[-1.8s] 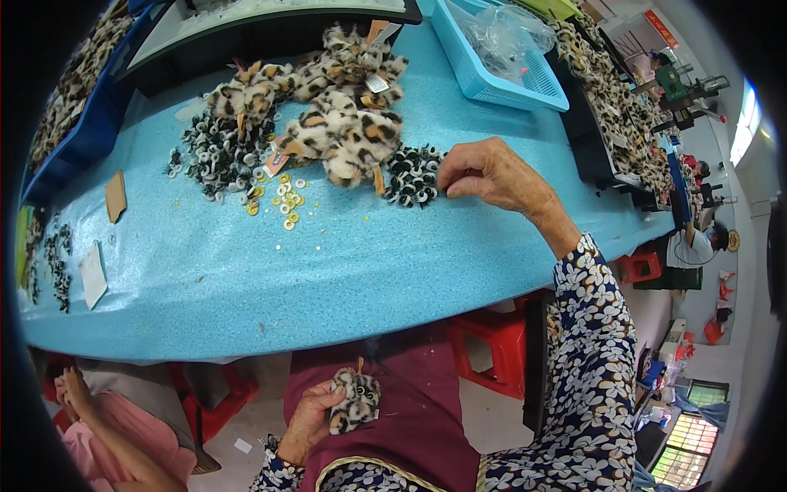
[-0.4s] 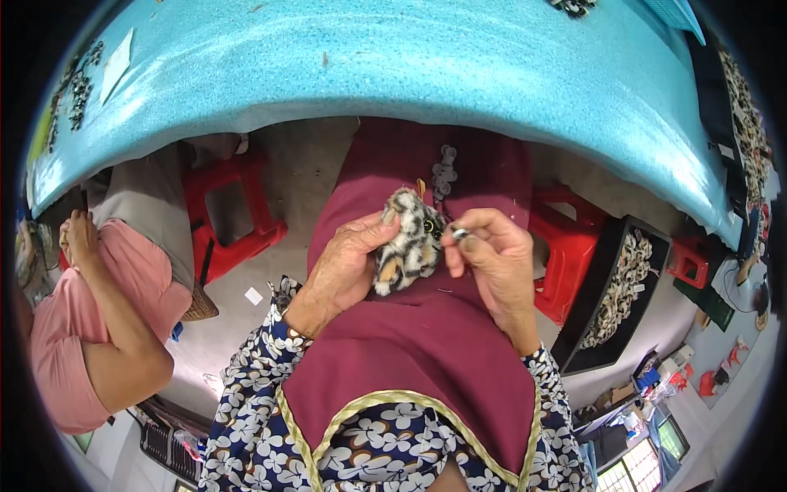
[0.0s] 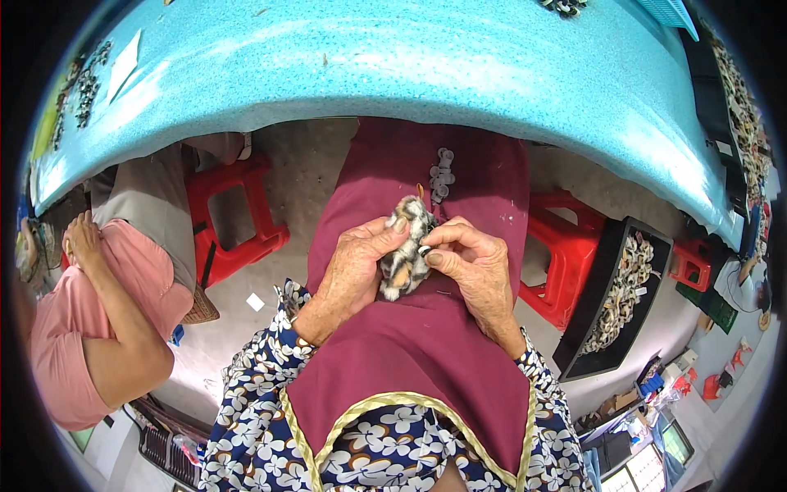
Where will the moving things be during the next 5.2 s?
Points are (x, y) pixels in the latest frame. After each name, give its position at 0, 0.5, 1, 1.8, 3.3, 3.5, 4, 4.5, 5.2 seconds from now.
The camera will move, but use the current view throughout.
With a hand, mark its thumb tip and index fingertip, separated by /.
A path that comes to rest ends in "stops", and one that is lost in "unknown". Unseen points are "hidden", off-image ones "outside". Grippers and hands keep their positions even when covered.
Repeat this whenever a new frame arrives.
leopard-print plush toy piece: (406, 248) (419, 246) (436, 236) (388, 257) (399, 271) (398, 279) (393, 303) (413, 311) (406, 319)
left hand: (402, 221)/(419, 223) (420, 250)/(418, 219) (443, 255)/(440, 220) (391, 259)/(393, 242) (381, 263)/(387, 275) (387, 263)/(382, 269) (381, 292)/(395, 279) (402, 304)/(414, 297) (384, 328)/(397, 315)
right hand: (425, 257)/(424, 243) (433, 241)/(430, 234) (437, 242)/(440, 240) (410, 258)/(403, 242) (430, 268)/(422, 265) (429, 278)/(426, 272) (421, 320)/(414, 313) (456, 160)/(450, 149) (396, 267)/(394, 259)

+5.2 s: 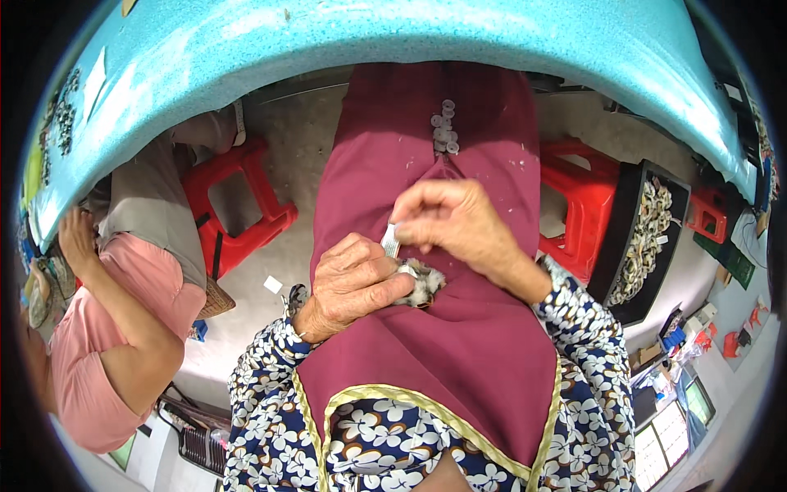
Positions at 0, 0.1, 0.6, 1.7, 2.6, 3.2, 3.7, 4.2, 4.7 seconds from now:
leopard-print plush toy piece: (419, 283) (418, 283) (413, 283) (405, 247) (390, 230) (377, 215) (605, 192) hidden hidden
small translucent plastic washer: (395, 231) (389, 247) (400, 255) hidden hidden hidden hidden hidden hidden
left hand: (398, 295)/(409, 280) (398, 296)/(409, 281) (390, 283)/(400, 269) (389, 270)/(395, 221) (404, 190)/(403, 171) (378, 217)/(388, 180) (505, 203)/(510, 173) (475, 191)/(476, 182) (459, 150)/(458, 152)
right hand: (403, 228)/(399, 220) (395, 246)/(389, 240) (409, 254)/(399, 248) (413, 228)/(410, 230) (409, 225)/(415, 213) (407, 202)/(400, 193) (623, 215)/(626, 207) (698, 79)/(698, 70) unknown

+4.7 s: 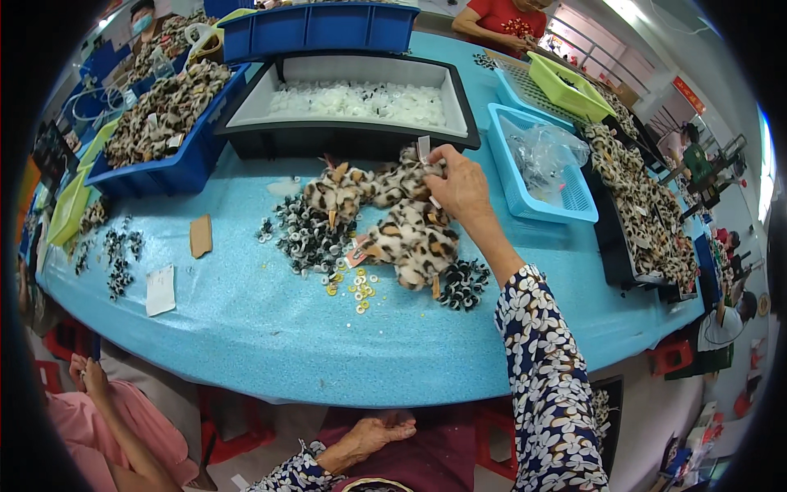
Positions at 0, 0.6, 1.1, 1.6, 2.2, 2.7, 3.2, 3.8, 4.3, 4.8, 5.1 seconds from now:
leopard-print plush toy piece with orange tag: (416, 170) (467, 202) (439, 164) (476, 222) (475, 361) (471, 364) (435, 419) (428, 423) (439, 437) (440, 433) (408, 469)
leopard-print plush toy piece with white label: hidden (441, 228) (414, 197) (424, 196) (439, 193) stops
left hand: (411, 428)/(412, 426) (422, 427)/(417, 414) (412, 193)/(419, 174) (431, 187)/(448, 200) (452, 335)/(469, 329) (445, 360)/(469, 339) (436, 411)/(433, 394) (416, 387)/(433, 393) (429, 402)/(448, 400) (433, 399)/(447, 397) (405, 443)/(414, 437)
right hand: (427, 180)/(436, 161) (500, 207)/(504, 180) (474, 164)/(472, 151) (514, 218)/(517, 206) (526, 317)/(496, 302) (490, 347)/(490, 323) (458, 410)/(456, 378) (463, 400)/(459, 376) (471, 386)/(458, 380) (459, 388)/(454, 389) (416, 433)/(417, 431)

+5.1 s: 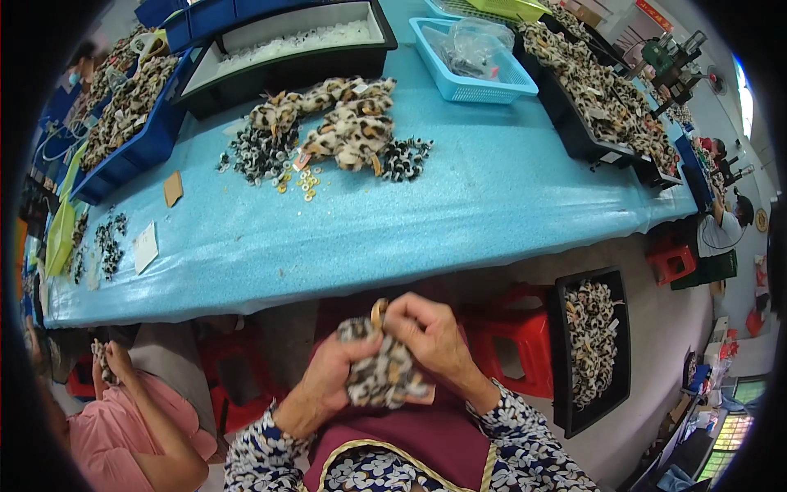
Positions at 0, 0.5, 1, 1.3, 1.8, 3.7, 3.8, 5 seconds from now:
leopard-print plush toy piece with orange tag: (382, 363) (375, 391) (378, 386) (384, 379) (373, 362) (375, 382) (375, 383) (381, 401)
black plastic toy eye: hidden (437, 151) (439, 142) (494, 168) (588, 226) (394, 370) (394, 370) hidden
left hand: (376, 335)/(388, 331) (371, 378)/(383, 373) (372, 374)/(383, 368) (379, 366)/(390, 363) (359, 337)/(378, 340) (368, 362)/(383, 367) (369, 361)/(384, 366) (381, 401)/(383, 386)
right hand: (385, 321)/(389, 321) (439, 154)/(435, 140) (439, 146)/(435, 139) (659, 146)/(660, 132) (584, 244)/(588, 218) (399, 370)/(391, 360) (399, 370)/(391, 360) (395, 388)/(395, 382)

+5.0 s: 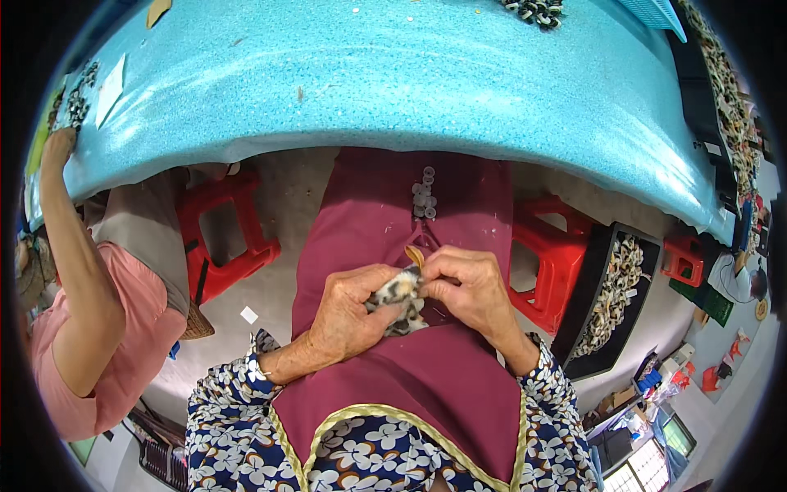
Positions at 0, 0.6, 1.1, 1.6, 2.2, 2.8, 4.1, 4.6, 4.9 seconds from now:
leopard-print plush toy piece with orange tag: (400, 301) (406, 311) (374, 334) (401, 339) (393, 329) (392, 327) (360, 252) (366, 236) (377, 243)
small translucent plastic washer: hidden hidden hidden (429, 210) (385, 291) (390, 302) hidden hidden hidden
left hand: (400, 302)/(408, 282) (407, 313)/(414, 297) (388, 329)/(373, 319) (392, 340)/(400, 325) (385, 342)/(391, 322) (388, 332)/(384, 312) (369, 249)/(360, 239) (379, 241)/(369, 237) (384, 242)/(382, 226)
right hand: (422, 287)/(424, 280) (442, 289)/(434, 266) (403, 351)/(408, 343) (437, 212)/(442, 205) (389, 292)/(385, 284) (400, 300)/(391, 295) (367, 255)/(371, 246) (386, 240)/(383, 234) (399, 246)/(391, 237)

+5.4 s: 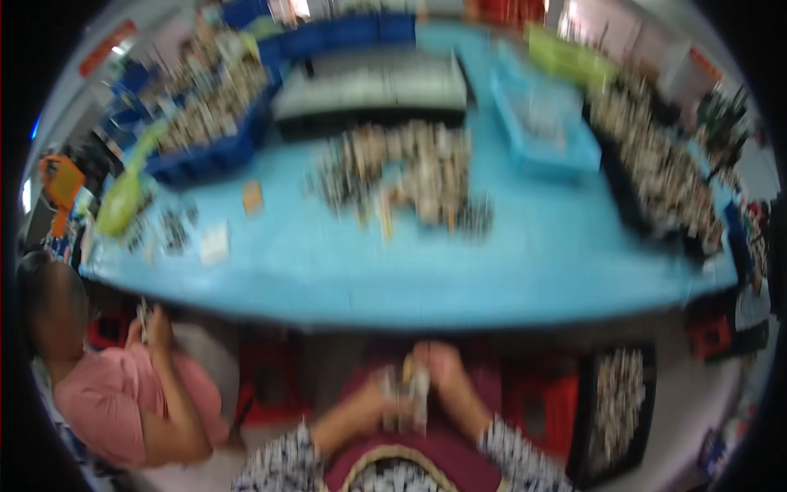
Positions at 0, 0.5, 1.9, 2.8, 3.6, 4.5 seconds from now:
leopard-print plush toy piece with orange tag: (405, 396) (411, 370) (402, 379) (403, 366) (415, 381) (417, 396)
black plastic toy eye: hidden hidden (487, 234) (513, 301) (434, 381) hidden
left hand: (414, 407)/(419, 391) (422, 373)/(426, 357) (406, 373)/(413, 361) (409, 361)/(415, 350) (423, 374)/(428, 367) (429, 409)/(422, 397)
right hand: (418, 360)/(414, 364) (444, 343)/(431, 344) (489, 243)/(492, 232) (511, 310)/(511, 296) (438, 384)/(443, 368) (429, 407)/(429, 403)

